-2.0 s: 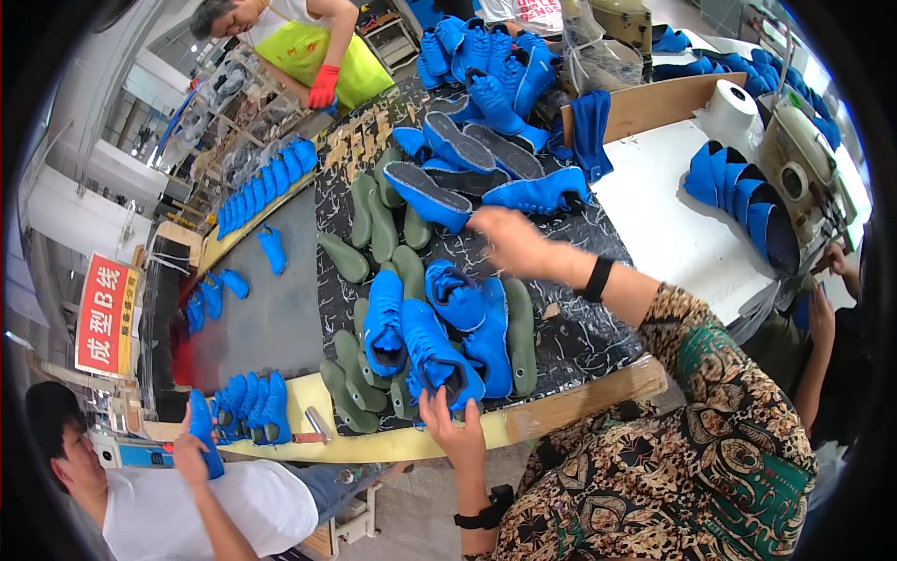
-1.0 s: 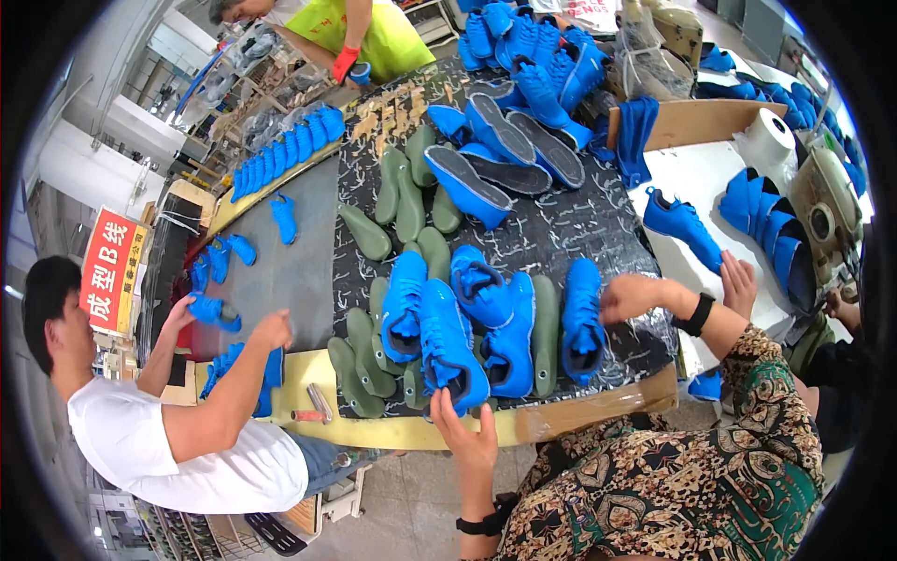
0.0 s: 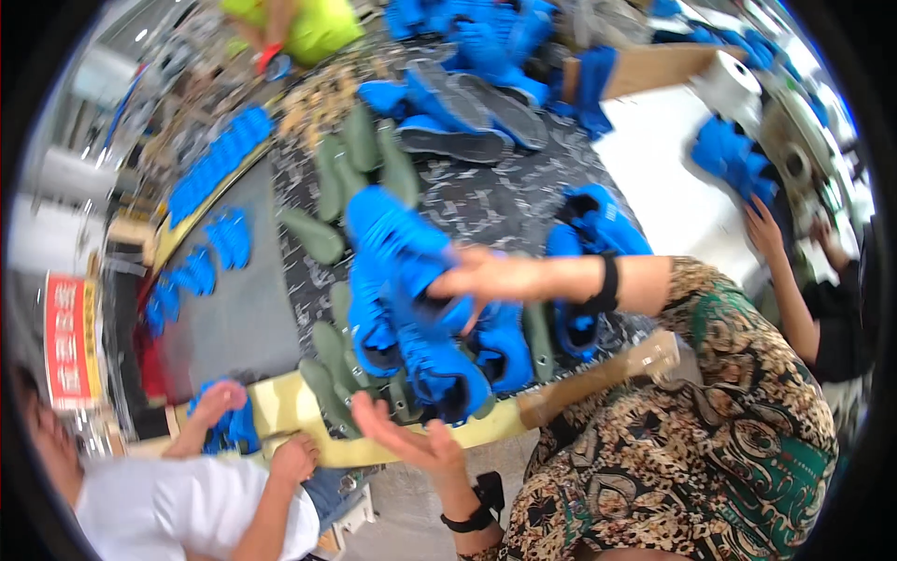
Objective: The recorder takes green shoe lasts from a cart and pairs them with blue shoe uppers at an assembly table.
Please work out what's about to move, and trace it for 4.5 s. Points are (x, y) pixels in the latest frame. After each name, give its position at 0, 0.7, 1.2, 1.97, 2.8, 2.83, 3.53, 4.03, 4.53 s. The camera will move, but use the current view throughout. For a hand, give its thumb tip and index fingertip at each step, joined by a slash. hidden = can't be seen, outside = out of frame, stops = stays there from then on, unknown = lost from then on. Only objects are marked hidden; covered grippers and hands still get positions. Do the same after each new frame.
blue shoe upper: (406, 252) (401, 356) (392, 351) (378, 353) (499, 272) (516, 278) (515, 312) (529, 320) (544, 324)
blue shoe upper: (605, 224) (595, 230) (623, 205) hidden hidden hidden hidden hidden hidden
blue shoe upper: hidden hidden hidden hidden hidden hidden (661, 264) (610, 254) (559, 212)
left hand: (438, 416)/(358, 405) (401, 394)/(380, 388) (401, 394)/(372, 391) (397, 400)/(368, 401) (491, 349)/(469, 347) (501, 349)/(481, 347) (522, 369)/(504, 350) (553, 386)/(535, 368) (503, 428)/(479, 425)
right hand: (437, 292)/(419, 277) (616, 269)/(634, 228) (658, 193)/(664, 181) (643, 161)/(654, 132) (586, 285)/(585, 271) (596, 285)/(596, 271) (669, 257)/(685, 229) (620, 311)/(620, 298) (591, 272)/(588, 250)

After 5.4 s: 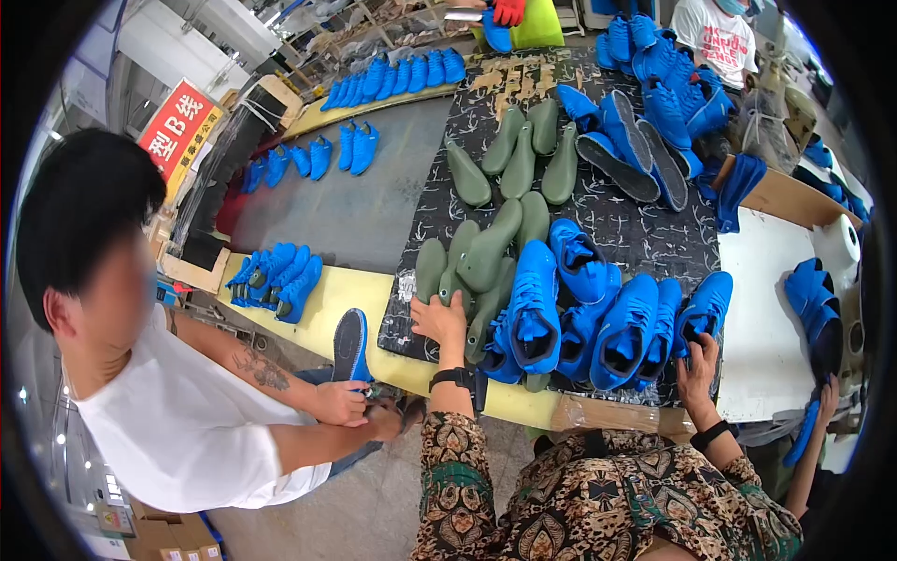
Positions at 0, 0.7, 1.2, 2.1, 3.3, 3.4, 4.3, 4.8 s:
green shoe last: (489, 245) (488, 230) (481, 243) (481, 243) (477, 244) (475, 244) (492, 208) (504, 182)
green shoe last: (468, 174) (468, 174) (468, 174) (467, 174) (484, 107) stops
green shoe last: (519, 164) (519, 164) (519, 164) (517, 173) (515, 125) stops
green shoe last: (561, 165) (561, 165) (561, 165) (562, 157) (562, 108) stops
left hand: (457, 295)/(436, 300) (486, 262)/(464, 238) (557, 255)/(526, 250) (501, 220)/(461, 185) (532, 260)/(510, 250) (530, 268)/(511, 262) (445, 287)/(446, 284) (494, 368)/(485, 357)
right hand: (684, 360)/(691, 344) (684, 360)/(692, 342) (693, 367)/(698, 342) (543, 211)/(536, 183) (657, 261)/(647, 234) (691, 294)/(686, 269) (681, 351)/(682, 330) (535, 370)/(529, 348)

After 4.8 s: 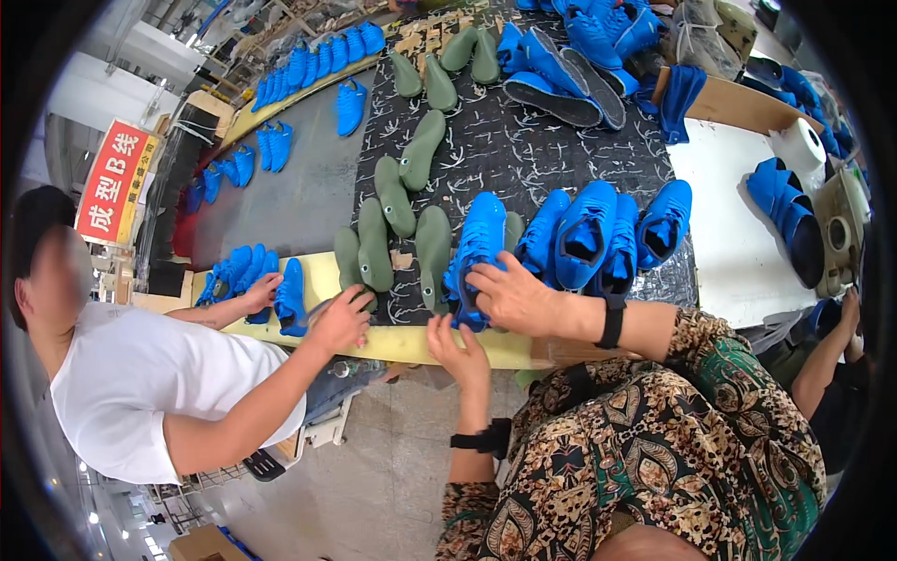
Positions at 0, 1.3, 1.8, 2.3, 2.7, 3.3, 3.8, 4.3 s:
blue shoe upper: (584, 234) (584, 234) (584, 234) (584, 234) (584, 234) (584, 234) (584, 234) (595, 206)
blue shoe upper: (479, 252) (639, 195) (643, 200) (651, 199) (662, 202) (652, 204) (670, 208) (697, 190)
blue shoe upper: (455, 283) (436, 245) (434, 249) (415, 186) (436, 230) stops
blue shoe upper: (541, 236) (541, 236) (541, 236) (541, 236) (541, 236) (529, 235) (493, 145) (482, 159)
left hand: (460, 326)/(448, 317) (451, 284)/(417, 264) (453, 298)/(422, 277) (427, 243)/(416, 218) (505, 282)/(491, 257) (529, 288)/(512, 255) (494, 205)/(488, 176) (577, 265)/(580, 237)
right hand: (499, 318)/(488, 297) (638, 240)/(655, 221) (640, 249)/(655, 226) (646, 245)/(660, 225) (653, 249)/(668, 229) (646, 251)/(663, 230) (659, 259)/(678, 239) (684, 235)/(705, 218)

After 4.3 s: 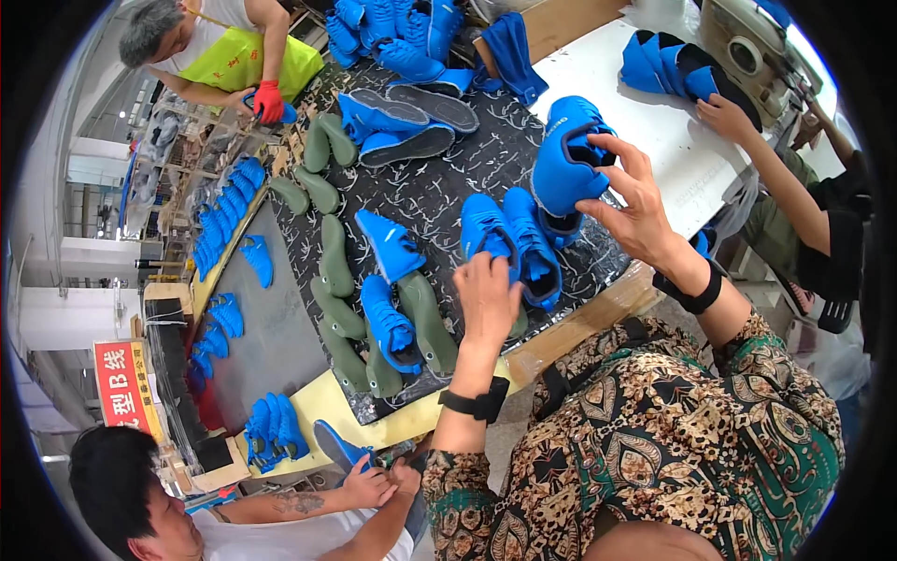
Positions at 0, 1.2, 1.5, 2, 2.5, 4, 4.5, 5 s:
blue shoe upper: (488, 236) (443, 321) stops
blue shoe upper: (568, 157) (418, 331) (433, 335) (415, 355) (427, 362) (412, 355) stops
blue shoe upper: (561, 224) (561, 224) (564, 194) (508, 233) stops
blue shoe upper: hidden (382, 119) (382, 119) (382, 119) (376, 115) (368, 367) stops
blue shoe upper: hidden (403, 152) (403, 152) (403, 152) (403, 152) (411, 158) (412, 154) (428, 152)
left hand: (513, 286)/(499, 263) (463, 367)/(450, 366) (480, 364)/(463, 363) (460, 386)/(445, 385) (469, 407)/(448, 410) (422, 402)/(402, 401) (413, 423)/(389, 430) (407, 421)/(387, 427)
right hand: (582, 209)/(592, 179) (501, 297)/(481, 270) (559, 224)/(562, 186) (483, 223)/(481, 183) (420, 130)/(421, 111) (444, 191)/(444, 165) (419, 138)/(410, 111) (441, 194)/(422, 172)

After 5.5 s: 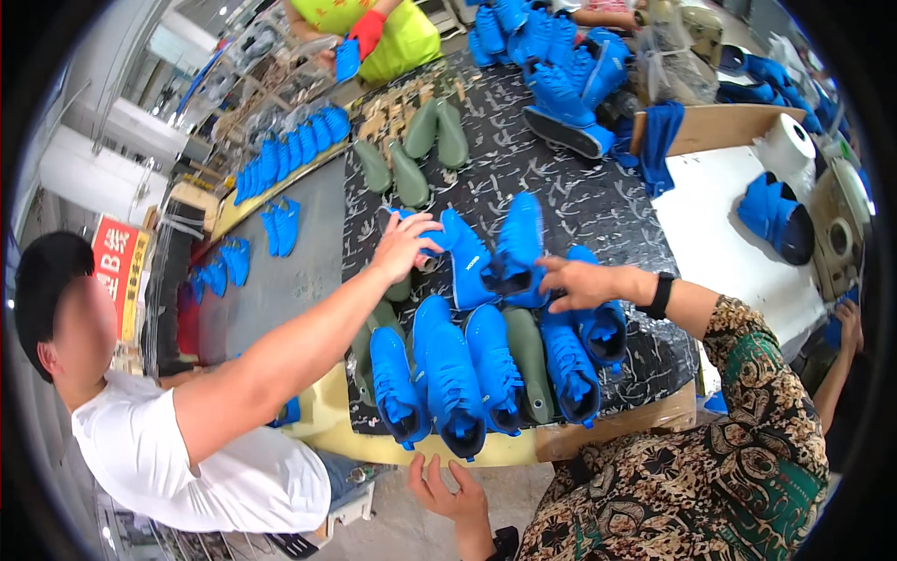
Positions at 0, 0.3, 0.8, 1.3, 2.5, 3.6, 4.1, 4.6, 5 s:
left hand: (448, 466)/(435, 459) (526, 460)/(520, 451) (574, 448)/(572, 437) (566, 452)/(565, 440) (549, 428)/(548, 426) (546, 421)/(546, 421) (552, 426)/(551, 422) (442, 414)/(437, 409) (493, 424)/(483, 416)
right hand: (555, 313)/(542, 296) (550, 301)/(538, 282) (592, 182)/(604, 180) (539, 155)/(534, 151) (626, 335)/(621, 308) (627, 322)/(623, 297) (634, 324)/(629, 297) (637, 321)/(637, 295) (606, 321)/(604, 296)

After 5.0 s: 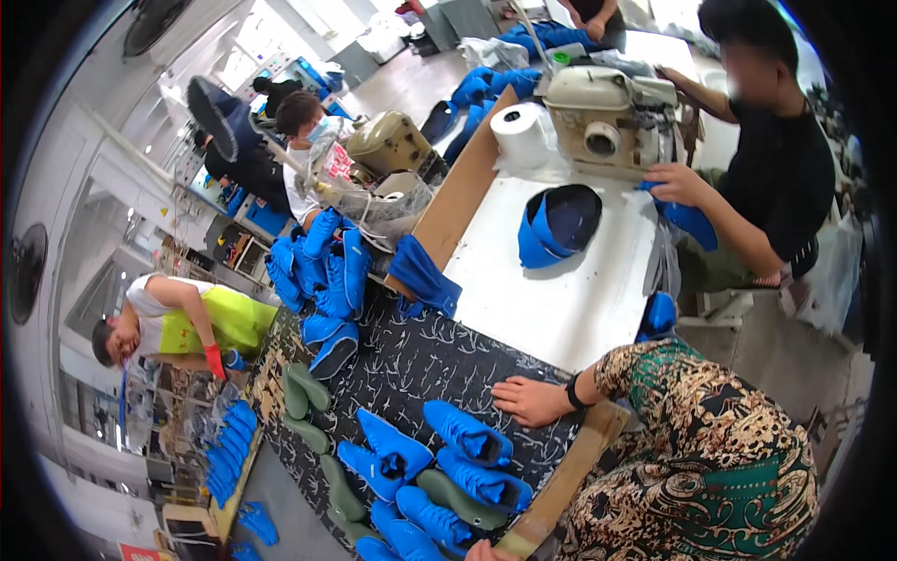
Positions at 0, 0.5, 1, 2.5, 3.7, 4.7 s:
blue shoe upper: (406, 540) (406, 540) (406, 540) (419, 543) (388, 429) (388, 429)
blue shoe upper: (384, 515) (384, 515) (384, 515) hidden (415, 520) (397, 448)
blue shoe upper: (376, 550) (376, 550) (376, 550) outside (349, 496) (349, 496)
left hand: (476, 551)/(463, 551) (558, 517)/(541, 509) (559, 495)/(549, 492) outside (455, 549)/(437, 557) (405, 476)/(408, 476)
right hand: (516, 419)/(498, 405) (542, 417)/(523, 404) (550, 407)/(528, 394) (545, 398)/(523, 386) (540, 395)/(517, 383) (544, 409)/(524, 396)

